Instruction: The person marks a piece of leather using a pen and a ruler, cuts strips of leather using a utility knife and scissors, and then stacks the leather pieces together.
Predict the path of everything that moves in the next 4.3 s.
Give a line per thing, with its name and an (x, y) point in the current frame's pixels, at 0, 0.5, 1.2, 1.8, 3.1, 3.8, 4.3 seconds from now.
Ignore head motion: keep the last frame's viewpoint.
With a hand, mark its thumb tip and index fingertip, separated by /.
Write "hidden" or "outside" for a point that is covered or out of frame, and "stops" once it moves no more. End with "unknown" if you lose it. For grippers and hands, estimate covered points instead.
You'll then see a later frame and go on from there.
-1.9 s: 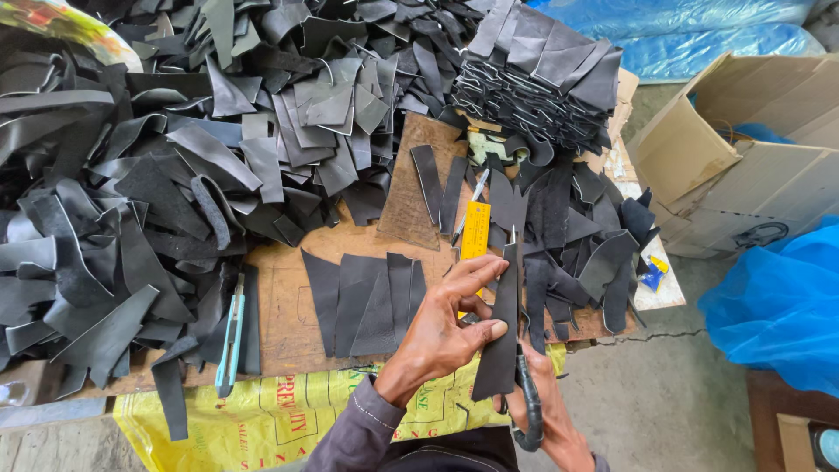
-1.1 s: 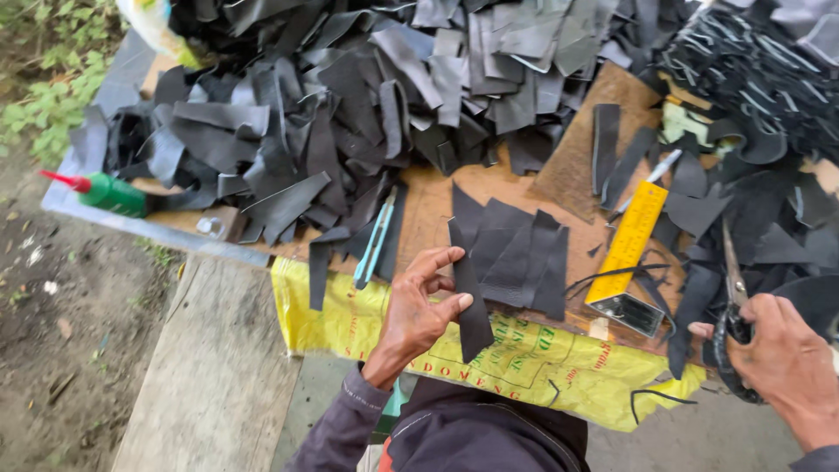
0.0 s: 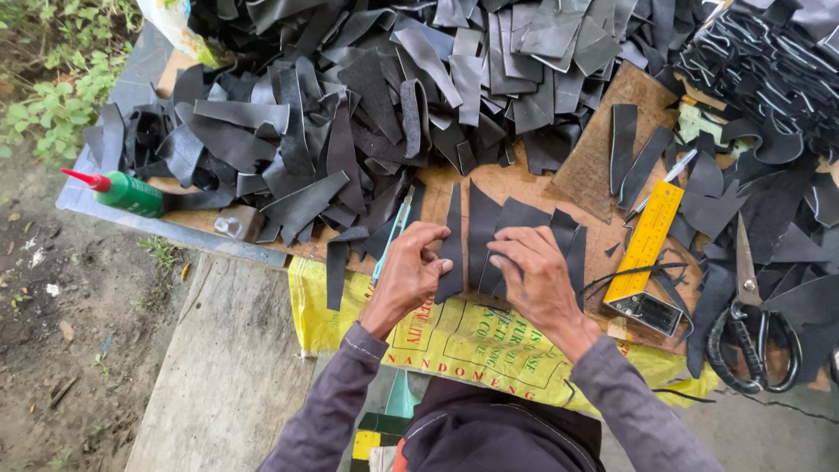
light blue utility knife: (396, 232) (396, 232) (396, 232) (396, 232) (396, 232) (396, 239) (417, 213)
left hand: (446, 264)/(448, 233) (445, 260)/(456, 233) (451, 262)/(460, 227) (448, 261)/(462, 233) (454, 263)/(452, 258) (387, 278)/(365, 270) (410, 270)/(401, 258)
right hand: (495, 258)/(493, 243) (480, 265)/(479, 227) (482, 267)/(481, 221) (475, 267)/(473, 221) (472, 274)/(463, 223) (466, 279)/(470, 221) (468, 280)/(471, 222)

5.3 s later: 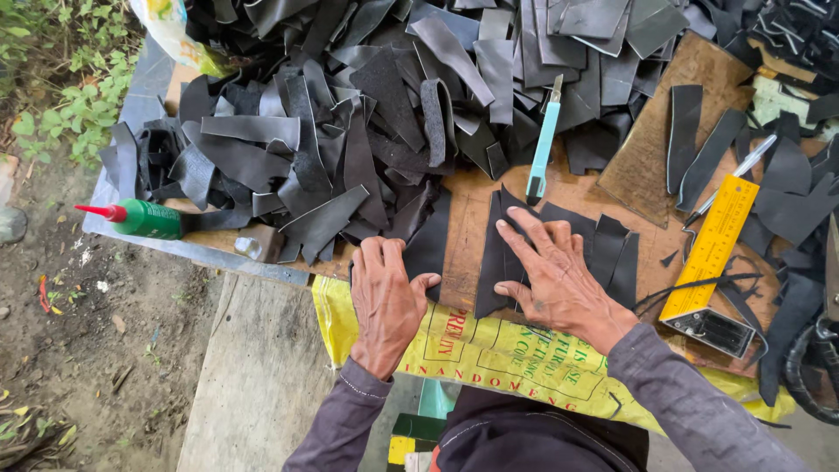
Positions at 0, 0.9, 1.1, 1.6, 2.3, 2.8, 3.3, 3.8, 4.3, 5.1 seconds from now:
tapered black leather strip: (490, 261) (490, 261) (490, 261) (490, 261) (487, 252) (479, 276) (484, 248) stops
triangular black leather piece: (427, 246) (452, 259) (456, 256) (443, 257) (451, 290) stops
left hand: (431, 273)/(400, 246) (448, 280)/(441, 250) (456, 280)/(447, 249) (449, 275)/(436, 246) (483, 297)/(469, 298) (486, 238)/(474, 215) (476, 212)/(478, 190) (480, 211)/(480, 189) (481, 219)/(477, 192) (478, 225)/(469, 187)
right hand: (500, 294)/(503, 226) (502, 294)/(503, 227) (502, 293)/(502, 226) (498, 291)/(505, 226) (505, 277)/(500, 230) (506, 277)/(502, 229) (504, 279)/(503, 231) (497, 282)/(501, 231) (498, 297)/(504, 227) (499, 293)/(500, 225)

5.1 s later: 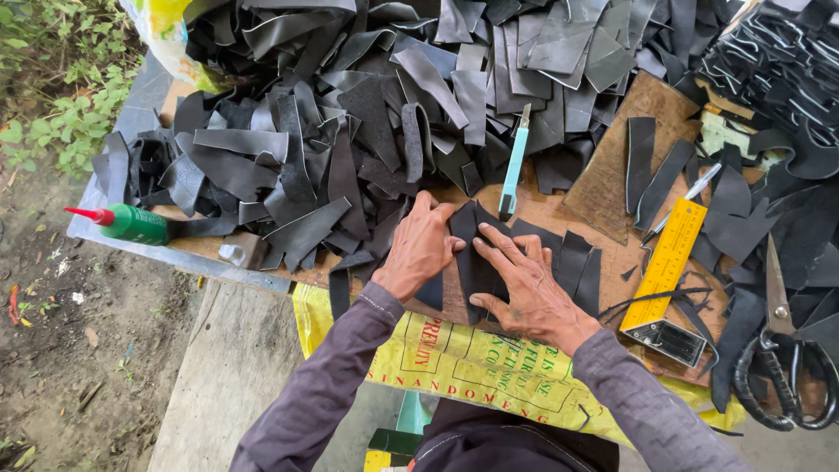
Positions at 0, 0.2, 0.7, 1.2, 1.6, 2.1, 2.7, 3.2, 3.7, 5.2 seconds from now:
tapered black leather strip: (465, 260) (465, 262) (465, 263) (466, 259) (467, 262) (465, 262) (462, 256) (464, 261) (466, 260) (472, 276)
left hand: (459, 243)/(452, 207) (467, 242)/(462, 205) (465, 246)/(462, 212) (458, 233)/(453, 214) (462, 239)/(453, 217) (467, 247)/(454, 212) (448, 238)/(434, 205) (461, 248)/(458, 221) (461, 242)/(458, 213) (444, 299)/(434, 261)
right hand: (477, 307)/(478, 243) (475, 308)/(480, 248) (475, 306)/(477, 246) (475, 308)/(477, 251) (476, 307)/(476, 250) (478, 313)/(478, 246) (475, 311)/(477, 249) (474, 310)/(471, 251) (473, 310)/(472, 247) (477, 313)/(459, 251)

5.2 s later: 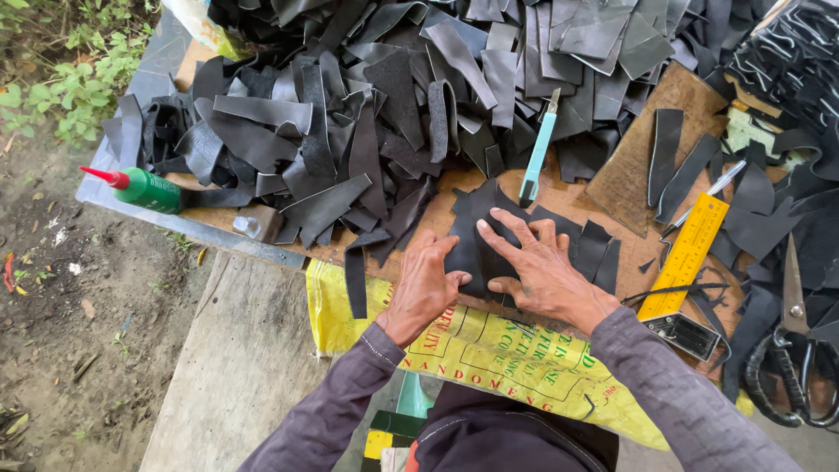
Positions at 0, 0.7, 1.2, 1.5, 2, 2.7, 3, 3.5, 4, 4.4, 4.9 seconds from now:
triangular black leather piece: (461, 248) (469, 226) (465, 214) (463, 207) stops
brown rectangular template board: (642, 152) (642, 152) (642, 152) (651, 160) (702, 108) (592, 251) (500, 284) (512, 272) (522, 267) stops
straight black leather strip: (665, 156) (665, 156) (665, 156) (688, 157) stops
slightly curved black leather strip: (687, 177) (687, 177) (687, 177) (705, 173) (698, 185) stops
left hand: (464, 275)/(455, 237) (481, 288)/(460, 238) (549, 199)/(541, 195) (607, 198)/(582, 193) (671, 127)/(646, 146) (516, 229)/(511, 224) (437, 269)/(439, 245) (447, 256)/(447, 234) (469, 241)/(462, 229) (471, 242)/(461, 232) (478, 247)/(451, 238)
right hand: (495, 291)/(480, 228) (496, 294)/(484, 229) (674, 227)/(673, 206) (649, 231)/(666, 193) (737, 218)/(764, 170) (674, 280)/(685, 257) (635, 325)/(632, 297) (630, 320)/(630, 295) (596, 296)/(608, 270) (594, 296)/(604, 270) (600, 299)/(607, 274)

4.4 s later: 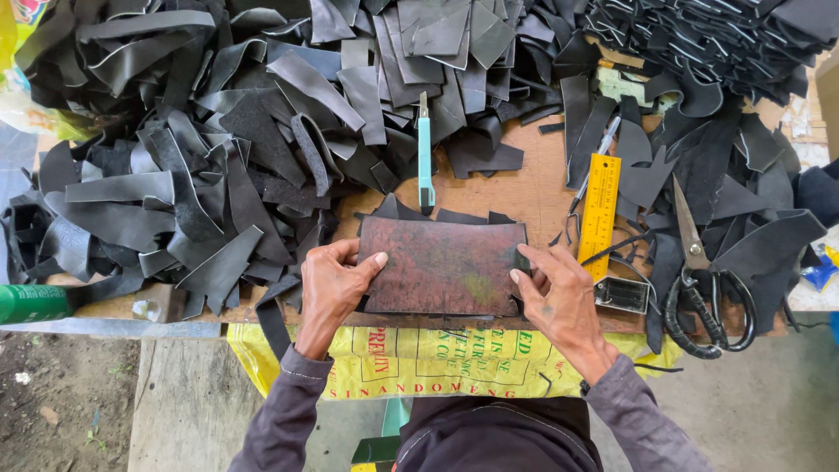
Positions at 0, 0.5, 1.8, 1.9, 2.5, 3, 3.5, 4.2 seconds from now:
triangular black leather piece: (363, 219) (363, 219) (363, 219) (363, 219) (363, 219) (365, 303) stops
left hand: (382, 256)/(371, 247) (391, 259)/(363, 256) (389, 257)/(360, 258) (389, 256)/(357, 262) (366, 271)/(342, 261) (352, 297)/(348, 260) (351, 277)/(342, 239) (354, 285)/(354, 236)
right hand: (516, 276)/(520, 247) (524, 277)/(524, 250) (509, 283)/(516, 247) (508, 287)/(510, 245) (418, 305)/(409, 242) (412, 304)/(398, 248) stops

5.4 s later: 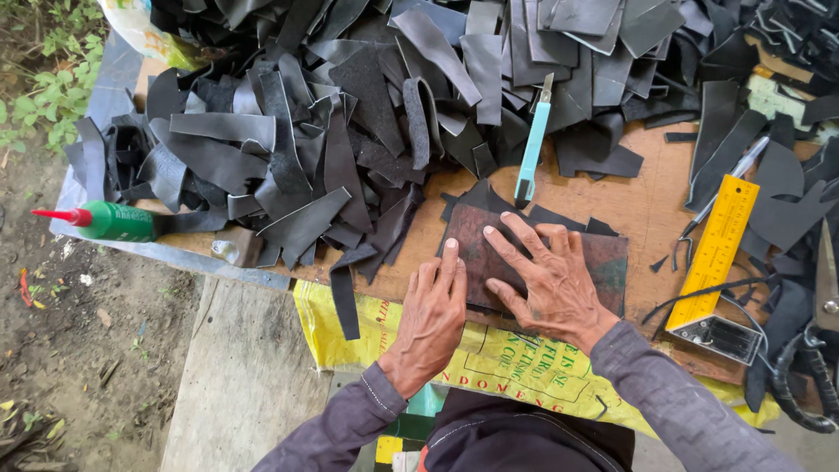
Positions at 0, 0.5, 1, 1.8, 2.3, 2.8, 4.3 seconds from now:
left hand: (449, 303)/(457, 259) (487, 283)/(471, 232) (494, 286)/(496, 242) (517, 303)/(559, 264) (514, 303)/(563, 270) (512, 302)/(564, 271) (512, 317)/(585, 280)
right hand: (492, 289)/(490, 232) (495, 299)/(497, 232) (507, 290)/(513, 251) (597, 238)/(598, 226) (593, 237)/(591, 227) (628, 296)/(632, 254) (590, 355)/(626, 295)

